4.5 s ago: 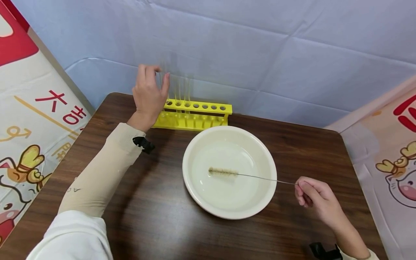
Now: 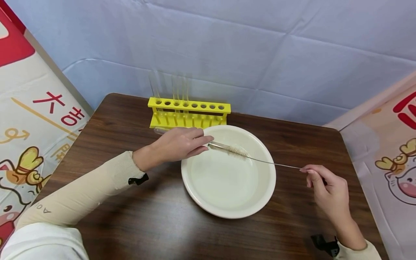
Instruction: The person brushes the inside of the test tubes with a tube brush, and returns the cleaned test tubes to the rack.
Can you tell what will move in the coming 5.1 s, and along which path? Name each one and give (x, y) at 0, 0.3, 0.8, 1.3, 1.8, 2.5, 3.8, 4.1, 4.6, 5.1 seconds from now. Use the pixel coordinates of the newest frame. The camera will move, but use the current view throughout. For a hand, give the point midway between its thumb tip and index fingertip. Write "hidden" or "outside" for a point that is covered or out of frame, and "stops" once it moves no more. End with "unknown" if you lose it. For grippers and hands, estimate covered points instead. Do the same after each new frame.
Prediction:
wire-handled tube brush: (256, 160) (253, 159) (247, 157) (242, 156) (229, 153) (220, 152) (220, 155) (220, 154) (221, 152) (221, 150)
clear glass test tube: (192, 140) (193, 140) (195, 141) (197, 142) (200, 141) (207, 145) (210, 148) stops
left hand: (215, 144) (215, 145) (218, 146) (220, 147) (222, 147) (228, 151) (231, 155) (232, 155) (231, 155) (230, 153)
right hand: (310, 169) (305, 172) (301, 170) (295, 170) (281, 170) (267, 171) (269, 167) (271, 171) (271, 176) (277, 176)

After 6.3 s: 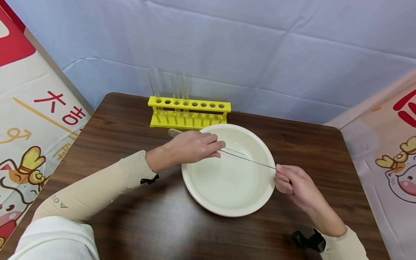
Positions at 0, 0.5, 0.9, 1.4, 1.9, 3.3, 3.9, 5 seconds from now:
wire-handled tube brush: (228, 152) (234, 155) (239, 157) (230, 152) (235, 156) (250, 158) (254, 160) (255, 156)
clear glass test tube: (207, 144) (205, 144) (203, 144) (196, 139) (198, 140) (191, 137) (187, 136) (182, 135)
left hand: (226, 151) (223, 151) (220, 150) (215, 146) (217, 148) (210, 144) (206, 142) (201, 140)
right hand: (288, 174) (294, 176) (300, 179) (284, 176) (291, 177) (306, 180) (311, 181) (307, 180)

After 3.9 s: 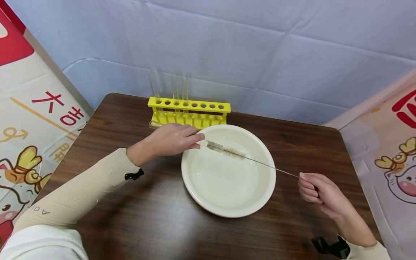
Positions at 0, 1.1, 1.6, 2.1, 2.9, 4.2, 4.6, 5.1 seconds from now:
wire-handled tube brush: (255, 160) (256, 157) (258, 159) (251, 157) (234, 154) (227, 154) (219, 151) (211, 148)
clear glass test tube: (187, 136) (182, 135) (183, 137) (186, 136) (191, 137) (194, 140) (197, 141) (200, 141)
left hand: (206, 143) (201, 140) (202, 142) (206, 143) (212, 144) (215, 146) (218, 148) (222, 149)
right hand: (312, 182) (307, 180) (312, 176) (303, 183) (292, 177) (279, 174) (270, 173) (260, 171)

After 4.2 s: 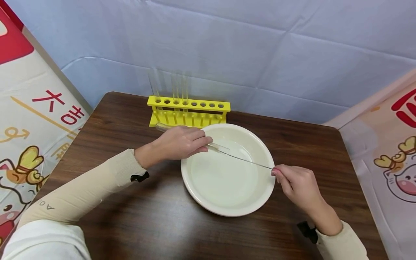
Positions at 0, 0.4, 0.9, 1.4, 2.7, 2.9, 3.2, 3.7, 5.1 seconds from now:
wire-handled tube brush: (226, 153) (218, 150) (210, 147) (207, 146) (215, 151) (220, 152) (224, 152) (230, 153) (249, 160)
clear glass test tube: (193, 139) (196, 140) (199, 140) (199, 141) (203, 146) (203, 145) (201, 143) (197, 140) (187, 138)
left hand: (214, 145) (217, 147) (220, 148) (220, 147) (222, 153) (221, 152) (220, 149) (216, 147) (207, 144)
right hand: (277, 173) (268, 172) (259, 170) (252, 167) (274, 180) (279, 179) (284, 179) (291, 178) (310, 184)

